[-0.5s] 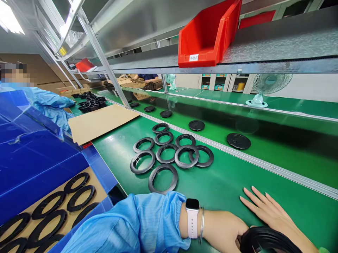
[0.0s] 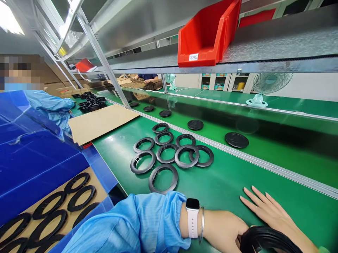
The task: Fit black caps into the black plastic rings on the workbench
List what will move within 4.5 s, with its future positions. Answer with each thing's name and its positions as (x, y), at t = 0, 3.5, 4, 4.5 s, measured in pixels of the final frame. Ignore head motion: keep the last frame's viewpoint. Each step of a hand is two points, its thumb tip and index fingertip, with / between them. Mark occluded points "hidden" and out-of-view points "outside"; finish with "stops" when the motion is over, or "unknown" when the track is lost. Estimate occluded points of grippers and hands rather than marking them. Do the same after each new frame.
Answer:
black plastic ring: (267, 245) hidden hidden (251, 216)
right hand: (248, 227)/(240, 200) (248, 214)/(239, 193) (295, 179)/(299, 167) outside

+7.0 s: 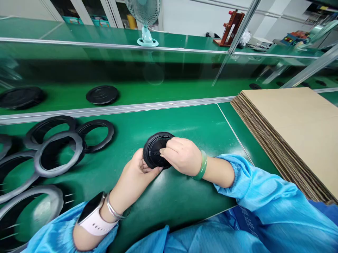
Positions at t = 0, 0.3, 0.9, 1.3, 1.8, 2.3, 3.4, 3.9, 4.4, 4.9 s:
black plastic ring: (159, 150) (159, 151) (160, 152) (161, 151) (162, 151) (160, 152) (160, 156) (159, 157) (165, 135) (164, 117)
round black cap: (160, 150) (160, 151) (160, 152) (161, 152) (159, 154) (158, 153) (161, 157) (158, 158) (163, 135) (161, 116)
black plastic ring: (95, 136) (95, 136) (95, 136) (95, 136) (95, 136) (95, 136) (95, 136) (95, 136) (95, 136) (158, 150)
left hand: (164, 167)/(154, 153) (163, 168)/(154, 156) (164, 169)/(154, 154) (164, 169)/(155, 156) (161, 168)/(156, 154) (163, 167)/(154, 154) (158, 159)/(154, 149) (157, 157)/(154, 152) (134, 151)/(122, 133) (145, 166)/(159, 163)
right hand: (163, 152)/(165, 156) (162, 153)/(163, 154) (162, 154)/(164, 156) (162, 153)/(164, 158) (163, 157)/(167, 161) (163, 153)/(155, 146) (163, 145)/(168, 143) (160, 158)/(161, 144) (169, 131)/(168, 128) (172, 106)/(167, 107)

